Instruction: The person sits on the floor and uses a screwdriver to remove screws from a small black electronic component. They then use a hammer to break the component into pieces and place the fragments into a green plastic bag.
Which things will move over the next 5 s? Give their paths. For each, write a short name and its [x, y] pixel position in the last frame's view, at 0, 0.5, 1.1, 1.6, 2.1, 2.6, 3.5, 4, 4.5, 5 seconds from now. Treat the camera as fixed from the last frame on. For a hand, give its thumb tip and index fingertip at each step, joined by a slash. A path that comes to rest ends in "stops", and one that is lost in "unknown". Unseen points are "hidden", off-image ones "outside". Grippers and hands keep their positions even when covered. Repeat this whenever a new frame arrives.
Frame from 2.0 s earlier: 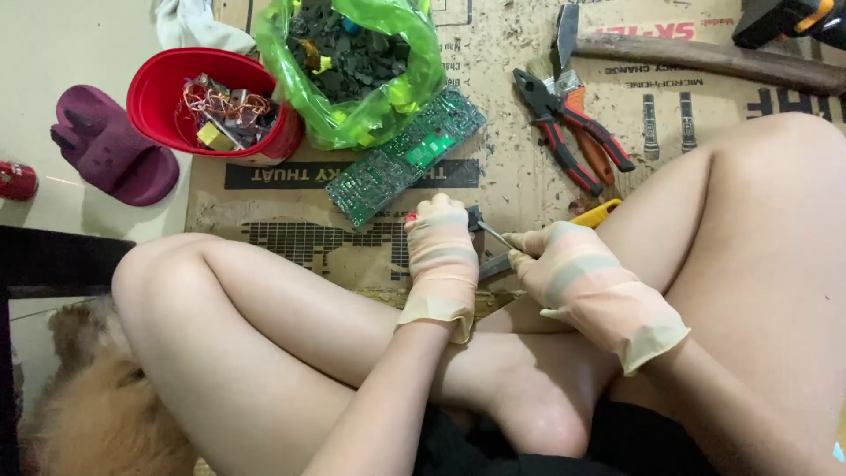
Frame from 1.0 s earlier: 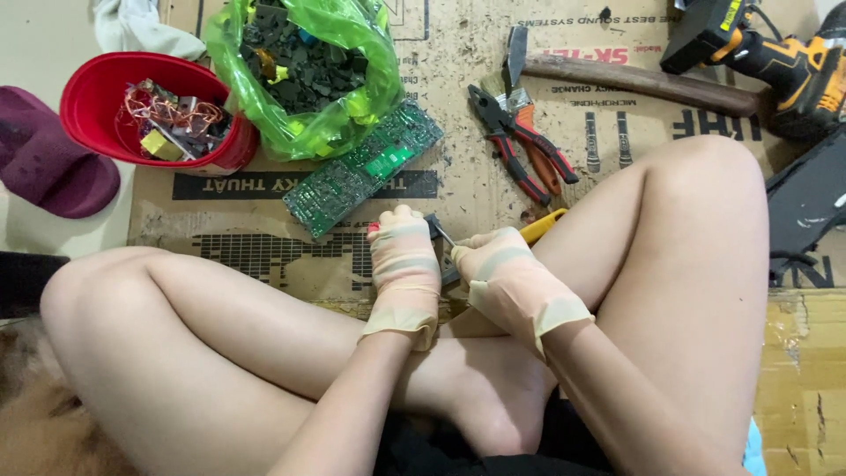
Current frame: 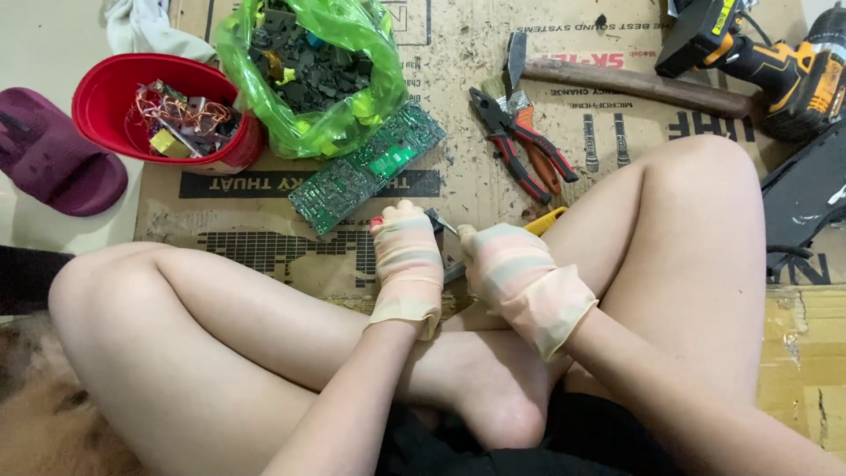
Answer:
flathead screwdriver: [452, 229] [459, 232] [454, 228] [491, 216] [481, 241] [475, 240] [458, 239] stops
left hand: [422, 240]/[422, 231] [430, 216]/[430, 204] [387, 152]/[383, 150] [424, 227]/[401, 200] [441, 247]/[404, 218] [436, 250]/[402, 217] [443, 245]/[405, 219] [445, 244]/[407, 220] [448, 246]/[409, 223] [449, 246]/[410, 226]
right hand: [467, 264]/[464, 246] [461, 257]/[457, 238] [467, 255]/[459, 240] [501, 236]/[495, 224] [500, 268]/[481, 247] [501, 273]/[481, 249] [472, 273]/[470, 257] [490, 292]/[484, 273] [462, 246]/[472, 241] [463, 245]/[470, 243]

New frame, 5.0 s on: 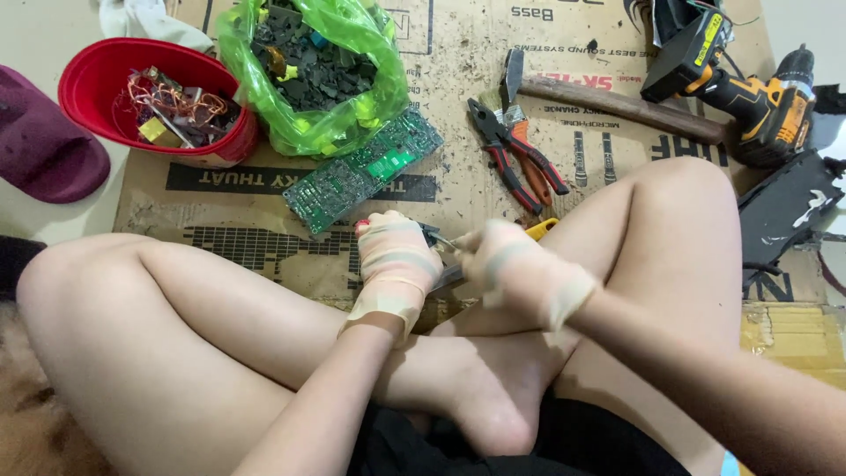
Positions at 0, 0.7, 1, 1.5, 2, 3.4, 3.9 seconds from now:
flathead screwdriver: [448, 243] [452, 243] [468, 226] [481, 250] [469, 241] [450, 234] [495, 204]
small black electronic component with yellow tape: [428, 234] [427, 233] [435, 235] [423, 235] [420, 238] [420, 226] [451, 225]
left hand: [439, 252]/[400, 231] [441, 252]/[400, 235] [447, 248]/[407, 233] [405, 257]/[405, 205] [415, 253]/[404, 219] [417, 237]/[406, 210] [454, 246]/[451, 214]
right hand: [456, 251]/[461, 249] [457, 279]/[467, 276] [460, 239]/[473, 249] [489, 264]/[497, 272] [485, 254]/[482, 239] [444, 251]/[452, 258] [501, 225]/[504, 216]

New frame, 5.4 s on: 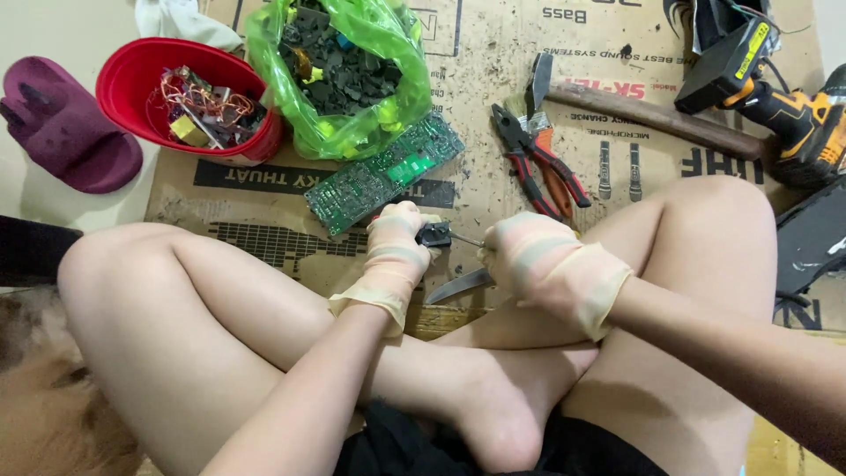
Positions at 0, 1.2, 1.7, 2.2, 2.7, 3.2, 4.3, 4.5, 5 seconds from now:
small black electronic component with yellow tape: [435, 235] [432, 237] [436, 235] [434, 234] [436, 223] [443, 224] [427, 231] [425, 234] [419, 244]
left hand: [437, 250]/[430, 220] [441, 248]/[430, 223] [437, 246]/[426, 220] [451, 244]/[431, 216] [440, 231]/[440, 206] [449, 225]/[437, 213] [433, 228]/[431, 225] [436, 241]/[430, 230] [432, 243]/[415, 193]
right hand: [493, 264]/[497, 259] [479, 264]/[485, 251] [498, 247]/[488, 264] [485, 238]/[480, 259] [465, 244]/[484, 241] [469, 251]/[490, 242] [472, 256]/[483, 253] [473, 258]/[482, 254] [470, 256]/[481, 248]

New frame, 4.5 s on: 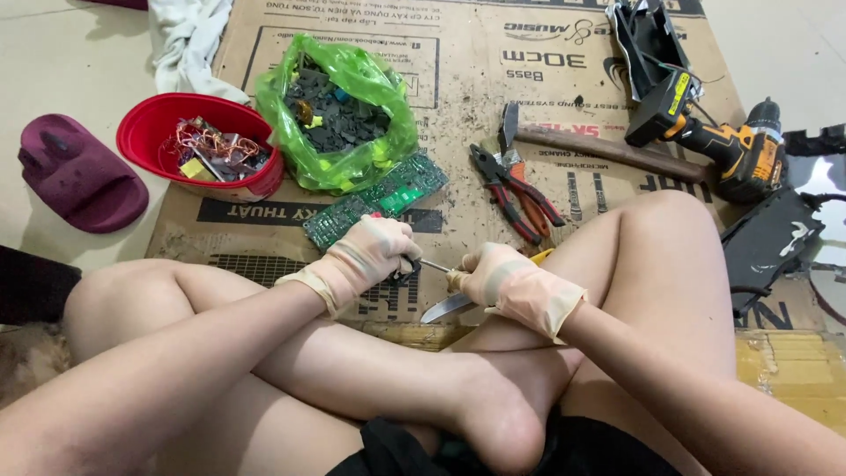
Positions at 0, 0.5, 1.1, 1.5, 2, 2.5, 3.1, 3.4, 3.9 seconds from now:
flathead screwdriver: [447, 270] [442, 271] [451, 271] [436, 276] [437, 257] [420, 277] [424, 275] stops
small black electronic component with yellow tape: [406, 267] [399, 274] [401, 261] [399, 271] [404, 280] [403, 284] [410, 268] [404, 270] [399, 266]
left hand: [416, 272]/[411, 263] [412, 271]/[395, 230] [397, 272]/[411, 246] [376, 265]/[403, 256] [390, 281]/[403, 265] [388, 287]/[403, 269] [398, 248]/[376, 277] [404, 257]/[390, 282] [386, 247]/[402, 261]
right hand: [450, 282]/[459, 281] [447, 280]/[457, 275] [463, 283]/[463, 270] [446, 288]/[450, 282] [459, 259]/[465, 253] [428, 283]/[433, 290] [432, 295]/[433, 282] [431, 295]/[428, 280] [433, 274]/[433, 273]

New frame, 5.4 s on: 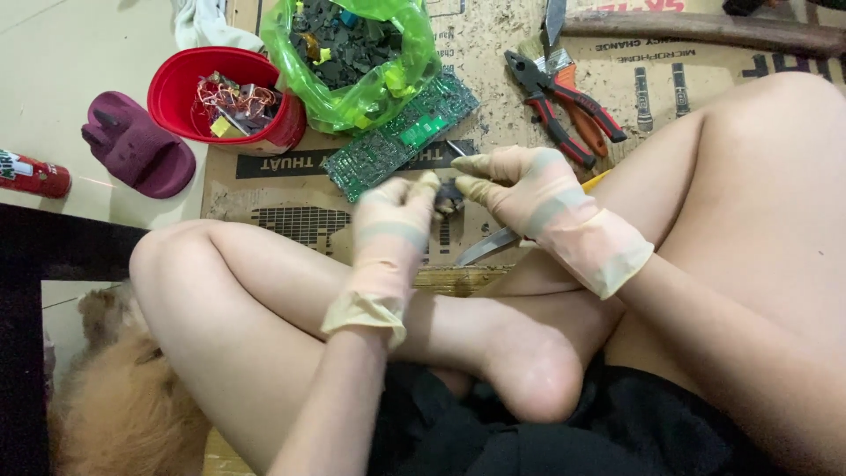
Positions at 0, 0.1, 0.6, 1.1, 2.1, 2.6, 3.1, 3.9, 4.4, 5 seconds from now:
flathead screwdriver: [461, 155] [464, 154] [467, 158] [451, 161] [476, 143] [490, 200] [476, 198] [465, 193] [461, 189] [487, 181]
small black electronic component with yellow tape: [448, 197] [445, 199] [445, 199] [441, 192] [441, 206] [450, 191] [453, 194] [458, 184] [461, 177] [462, 198]
left hand: [426, 174]/[436, 188] [395, 134]/[409, 155] [421, 183]/[398, 168] [439, 213]/[425, 194] [442, 221]/[432, 192] [458, 209]/[440, 192] [459, 205]/[438, 190] [447, 209]/[443, 190] [443, 193]/[445, 186] [457, 215]/[450, 186]
right hand: [462, 186]/[462, 167] [472, 173]/[475, 163] [482, 171]/[498, 175] [451, 204]/[458, 199] [492, 170]/[511, 164] [506, 227]/[507, 207] [496, 210]/[496, 225] [483, 219]/[477, 224] [470, 220]/[485, 216] [497, 204]/[509, 203]

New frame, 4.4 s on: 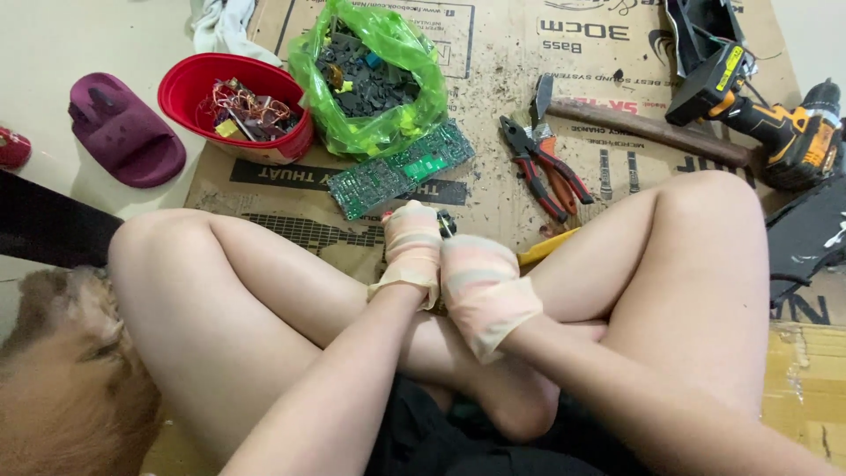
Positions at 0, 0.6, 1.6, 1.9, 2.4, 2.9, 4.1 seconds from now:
flathead screwdriver: [447, 233] [475, 228] [468, 227] [463, 228] [482, 231] [471, 228] [468, 224]
small black electronic component with yellow tape: [444, 223] [445, 241] [463, 245] [474, 244] [486, 241] [482, 231] [462, 239]
left hand: [426, 235]/[426, 229] [439, 255]/[434, 229] [450, 260]/[441, 240] [456, 258]/[448, 243] [463, 253]/[458, 242] [464, 246]/[455, 234] [443, 229]/[441, 233]
right hand: [453, 260]/[464, 260] [483, 248]/[489, 249] [501, 221]/[511, 217] [501, 216]/[502, 214] [497, 239]/[506, 236] [489, 234]/[493, 236] [503, 212]/[513, 220]

